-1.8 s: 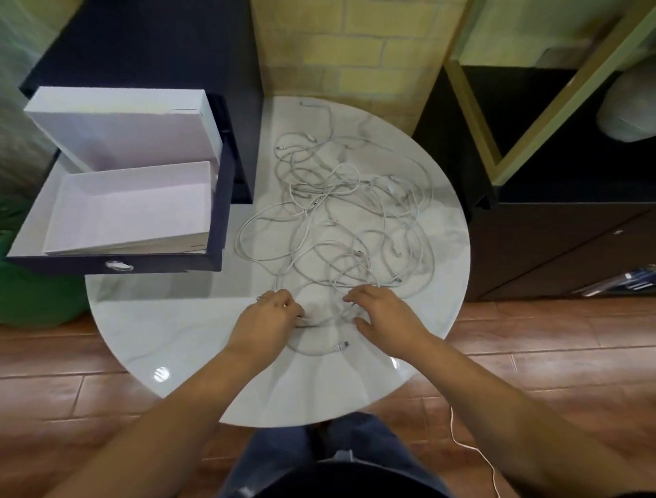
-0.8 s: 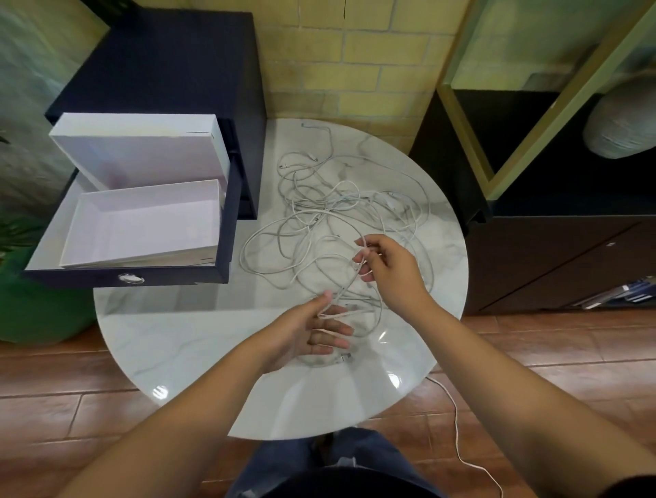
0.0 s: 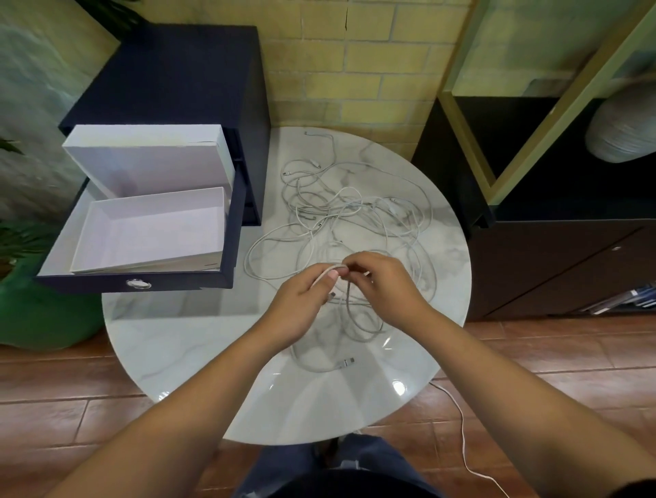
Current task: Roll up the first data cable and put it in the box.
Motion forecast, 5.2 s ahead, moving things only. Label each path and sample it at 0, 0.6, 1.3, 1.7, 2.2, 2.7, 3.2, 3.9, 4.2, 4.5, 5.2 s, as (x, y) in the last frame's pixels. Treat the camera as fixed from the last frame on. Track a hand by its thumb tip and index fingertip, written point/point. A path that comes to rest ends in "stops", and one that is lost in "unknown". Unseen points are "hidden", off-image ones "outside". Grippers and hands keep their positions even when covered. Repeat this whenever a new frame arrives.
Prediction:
white data cable: (346, 275) (369, 244) (329, 302) (340, 294) (334, 287) (345, 266) (343, 274) (338, 270) (340, 262) (336, 274) (332, 288)
left hand: (332, 268)/(347, 271) (312, 265)/(297, 298) (324, 258)/(336, 237) (319, 273)/(332, 258) (328, 283)/(342, 291) (327, 269)/(341, 290) (331, 269)/(348, 289) (332, 282)/(348, 290) (320, 273)/(342, 286) (328, 257)/(353, 251) (319, 266)/(327, 247)
right hand: (347, 273)/(339, 269) (396, 230)/(392, 231) (331, 326)/(329, 333) (339, 303)/(340, 297) (340, 276)/(336, 279) (359, 255)/(357, 251) (342, 280)/(338, 281) (349, 256)/(347, 256) (365, 241)/(355, 242) (348, 276)/(341, 287) (350, 291)/(350, 302)

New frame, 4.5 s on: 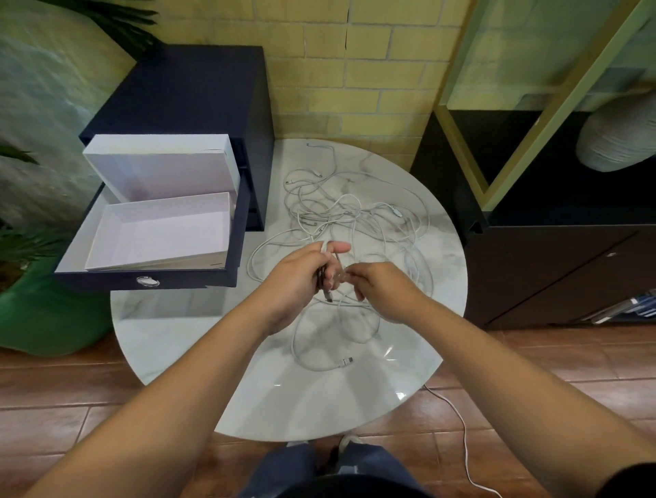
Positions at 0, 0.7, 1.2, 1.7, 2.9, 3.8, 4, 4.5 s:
white data cable: (334, 271) (331, 285) (338, 265) (344, 262) (327, 273) (336, 243) (336, 237) (333, 236)
left hand: (326, 255)/(350, 250) (319, 265)/(326, 248) (336, 274)/(343, 281) (334, 269)/(352, 276) (325, 282)/(335, 248) (324, 246)/(339, 258) (323, 236)/(344, 245) (322, 224)/(352, 234)
right hand: (346, 276)/(340, 286) (348, 288)/(348, 299) (350, 252)/(356, 258) (369, 232)/(367, 235) (345, 276)/(350, 277) (360, 215)/(360, 221) (361, 215)/(359, 219) (356, 238)/(353, 253)

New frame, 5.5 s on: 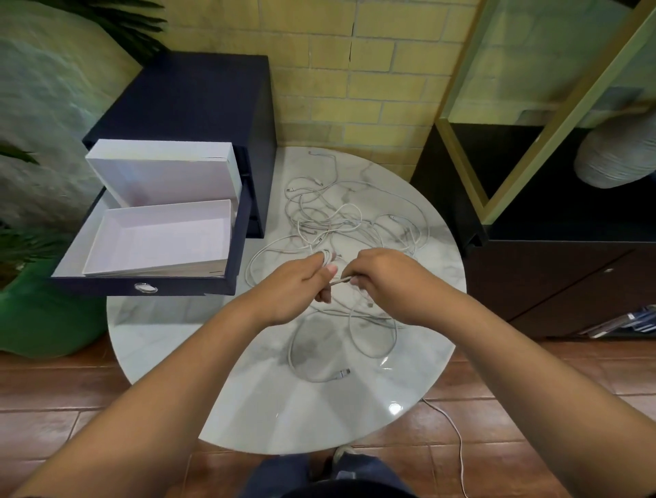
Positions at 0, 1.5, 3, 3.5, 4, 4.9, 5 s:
white data cable: (331, 269) (343, 281) (332, 269) (330, 269) (330, 272) (330, 289) (331, 288)
left hand: (335, 265)/(329, 282) (341, 257)/(346, 287) (332, 245)/(334, 255) (334, 248)/(327, 263) (331, 249)/(325, 266) (339, 265)/(327, 286) (338, 260)/(331, 284)
right hand: (349, 275)/(342, 280) (344, 284)/(339, 269) (333, 280)/(350, 239) (347, 268)/(353, 250) (340, 271)/(333, 287) (346, 265)/(357, 256) (341, 274)/(353, 263)

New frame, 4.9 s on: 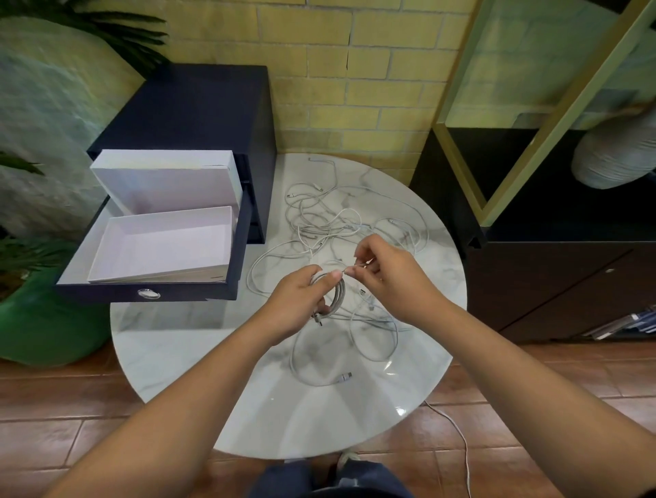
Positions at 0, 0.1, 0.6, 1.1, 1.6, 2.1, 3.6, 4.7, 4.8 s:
left hand: (338, 268)/(326, 289) (337, 263)/(330, 287) (338, 251)/(340, 283) (337, 266)/(346, 266) (332, 262)/(326, 272) (339, 269)/(331, 273) (339, 288)/(318, 299) (329, 270)/(330, 280) (329, 274)/(334, 261)
right hand: (345, 268)/(356, 259) (340, 277)/(352, 266) (339, 286)/(337, 278) (346, 286)/(342, 261) (338, 289)/(342, 258) (343, 286)/(348, 262) (344, 281)/(345, 285) (342, 283)/(339, 273) (340, 287)/(338, 270)

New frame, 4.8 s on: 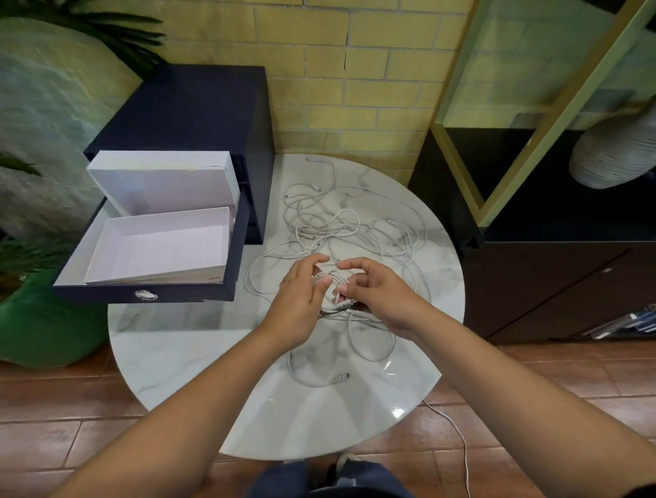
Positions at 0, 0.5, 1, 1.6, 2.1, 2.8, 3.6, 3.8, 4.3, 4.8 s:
white data cable: (333, 290) (342, 303) (331, 290) (336, 294) (335, 298) (335, 293) (329, 286) (331, 287) (337, 286) (336, 283)
left hand: (326, 275)/(331, 262) (336, 282)/(335, 281) (322, 266)/(323, 285) (331, 277)/(329, 277) (337, 289)/(330, 280) (334, 271)/(323, 290) (326, 268)/(321, 278) (328, 270)/(329, 275) (330, 267)/(328, 275) (323, 260)/(330, 274)
right hand: (337, 288)/(335, 270) (339, 292)/(338, 264) (337, 289)/(334, 265) (342, 291)/(344, 275) (355, 283)/(346, 286) (360, 273)/(349, 278) (336, 291)/(339, 275) (338, 286)/(338, 274) (335, 293)/(341, 276) (332, 291)/(338, 270)

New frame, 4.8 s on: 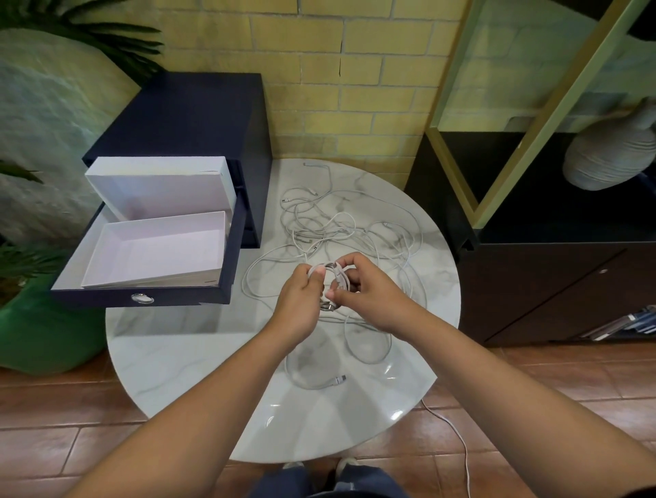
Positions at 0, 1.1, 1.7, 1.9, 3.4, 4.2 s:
white data cable: (330, 285) (344, 304) (343, 300) (345, 298) (293, 235) (194, 243)
left hand: (318, 263)/(325, 276) (340, 280)/(340, 302) (343, 290)/(345, 283) (340, 285)/(340, 283) (275, 237)/(281, 235) (182, 239)/(183, 238)
right hand: (326, 293)/(332, 272) (347, 294)/(344, 280) (348, 294)/(344, 279) (344, 297)/(345, 277) (297, 244)/(304, 228) (203, 277)/(209, 222)

